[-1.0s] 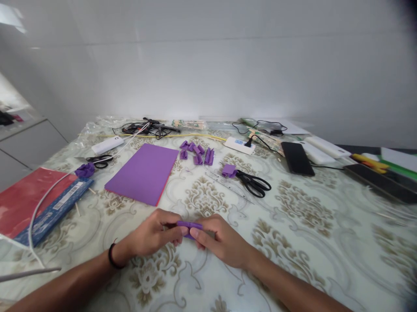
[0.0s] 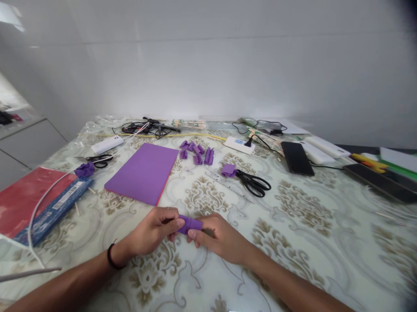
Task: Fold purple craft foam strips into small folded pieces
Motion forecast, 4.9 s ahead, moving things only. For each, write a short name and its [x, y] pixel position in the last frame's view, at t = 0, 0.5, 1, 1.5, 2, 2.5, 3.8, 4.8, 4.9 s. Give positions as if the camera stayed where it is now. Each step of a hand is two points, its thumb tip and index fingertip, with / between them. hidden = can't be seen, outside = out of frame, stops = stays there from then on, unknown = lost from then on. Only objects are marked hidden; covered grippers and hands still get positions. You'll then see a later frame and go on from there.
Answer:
small purple folded craft piece: [189, 225] [188, 216] [191, 228] [187, 223] [186, 224] [187, 223] [186, 222] [185, 228] [186, 229]
left hand: [184, 219]/[173, 237] [181, 209]/[176, 232] [189, 229]/[191, 220] [182, 218]/[188, 220] [181, 217]/[182, 219] [182, 216]/[181, 217] [180, 225]/[183, 231] [174, 229]/[180, 235] [176, 231]/[182, 236]
right hand: [187, 231]/[189, 245] [194, 217]/[189, 208] [192, 216]/[196, 225] [192, 220]/[188, 218] [192, 219]/[191, 219] [192, 219]/[191, 221] [191, 228]/[191, 231] [197, 231]/[194, 236] [196, 232]/[193, 238]

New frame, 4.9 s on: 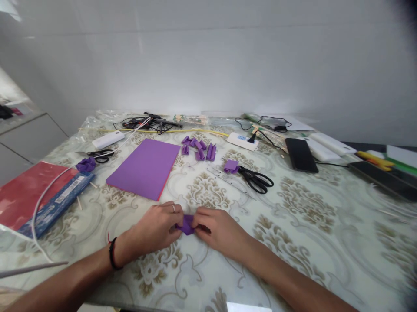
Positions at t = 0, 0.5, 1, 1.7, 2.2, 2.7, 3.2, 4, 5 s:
left hand: [178, 225]/[183, 231] [181, 226]/[183, 227] [179, 225]/[179, 226] [181, 221]/[181, 216] [183, 222]/[181, 216] [178, 224]/[183, 226] [181, 228]/[181, 236] [181, 224]/[173, 234] [182, 237]/[180, 231]
right hand: [198, 226]/[195, 232] [196, 223]/[191, 226] [198, 228]/[193, 228] [194, 220]/[196, 224] [192, 217]/[195, 223] [199, 225]/[193, 224] [193, 234]/[195, 236] [192, 227]/[199, 232] [193, 230]/[192, 227]

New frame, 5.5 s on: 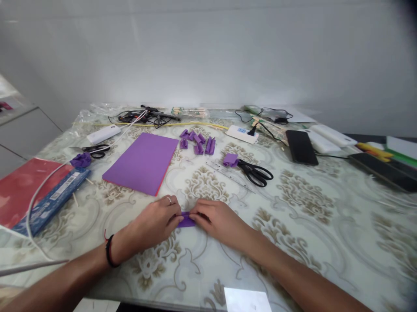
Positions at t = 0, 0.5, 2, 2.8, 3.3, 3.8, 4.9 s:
left hand: [180, 217]/[178, 222] [182, 209]/[178, 216] [185, 209]/[184, 224] [185, 203]/[183, 223] [184, 206]/[186, 222] [186, 209]/[186, 212] [182, 209]/[184, 212]
right hand: [190, 214]/[190, 219] [193, 205]/[196, 215] [191, 209]/[195, 222] [188, 221]/[189, 215] [191, 214]/[193, 216] [191, 209]/[195, 214] [197, 213]/[191, 217]

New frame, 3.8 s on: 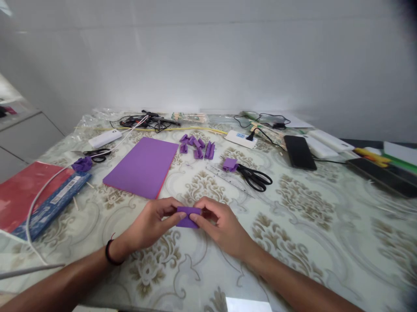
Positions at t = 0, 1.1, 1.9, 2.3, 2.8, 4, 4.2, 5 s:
left hand: [185, 214]/[185, 216] [181, 213]/[183, 216] [184, 213]/[180, 209] [188, 216]/[188, 219] [187, 214]/[186, 228] [188, 219]/[183, 218] [187, 218]/[183, 213] [187, 217]/[188, 211]
right hand: [191, 214]/[195, 218] [197, 218]/[190, 222] [192, 214]/[194, 218] [193, 217]/[193, 220] [189, 215]/[191, 223] [187, 221]/[187, 217] [188, 218]/[188, 215] [187, 217]/[196, 228]

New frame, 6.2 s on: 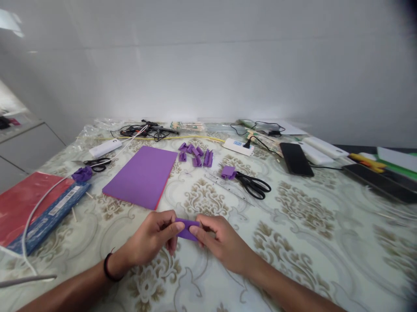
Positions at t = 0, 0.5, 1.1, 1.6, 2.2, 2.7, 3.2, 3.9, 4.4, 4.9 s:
small purple folded craft piece: [188, 229] [186, 223] [185, 222] [188, 215] [187, 213] [186, 214] [183, 223] [186, 220] stops
left hand: [185, 222]/[174, 239] [182, 213]/[173, 235] [186, 225]/[183, 230] [183, 219]/[178, 226] [178, 219]/[176, 224] [172, 220]/[172, 217] [174, 216]/[177, 216] [179, 214]/[167, 224] [178, 209]/[170, 223] [181, 212]/[175, 223]
right hand: [189, 226]/[203, 244] [190, 222]/[200, 241] [190, 226]/[196, 233] [190, 224]/[196, 230] [193, 224]/[197, 229] [195, 220]/[200, 223] [192, 218]/[194, 227] [195, 217]/[202, 230] [192, 214]/[198, 230] [189, 219]/[202, 233]

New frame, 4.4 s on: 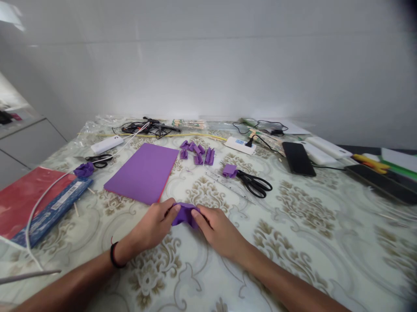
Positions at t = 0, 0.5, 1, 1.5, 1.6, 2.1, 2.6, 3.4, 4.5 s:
small purple folded craft piece: [185, 214] [185, 214] [187, 210] [181, 218] [182, 219] [185, 225] [187, 230] [185, 230] [185, 235]
left hand: [179, 206]/[171, 219] [182, 209]/[176, 220] [178, 209]/[179, 200] [172, 215]/[178, 214] [174, 216]/[179, 216] [183, 220]/[181, 221] [186, 223]/[185, 220] [182, 222]/[183, 222] [179, 234]/[188, 230]
right hand: [192, 210]/[198, 227] [189, 216]/[203, 229] [193, 214]/[205, 227] [187, 227]/[200, 238] [188, 225]/[199, 237] [189, 221]/[186, 219] [190, 219]/[184, 224] [189, 226]/[185, 220] [191, 241]/[180, 230]

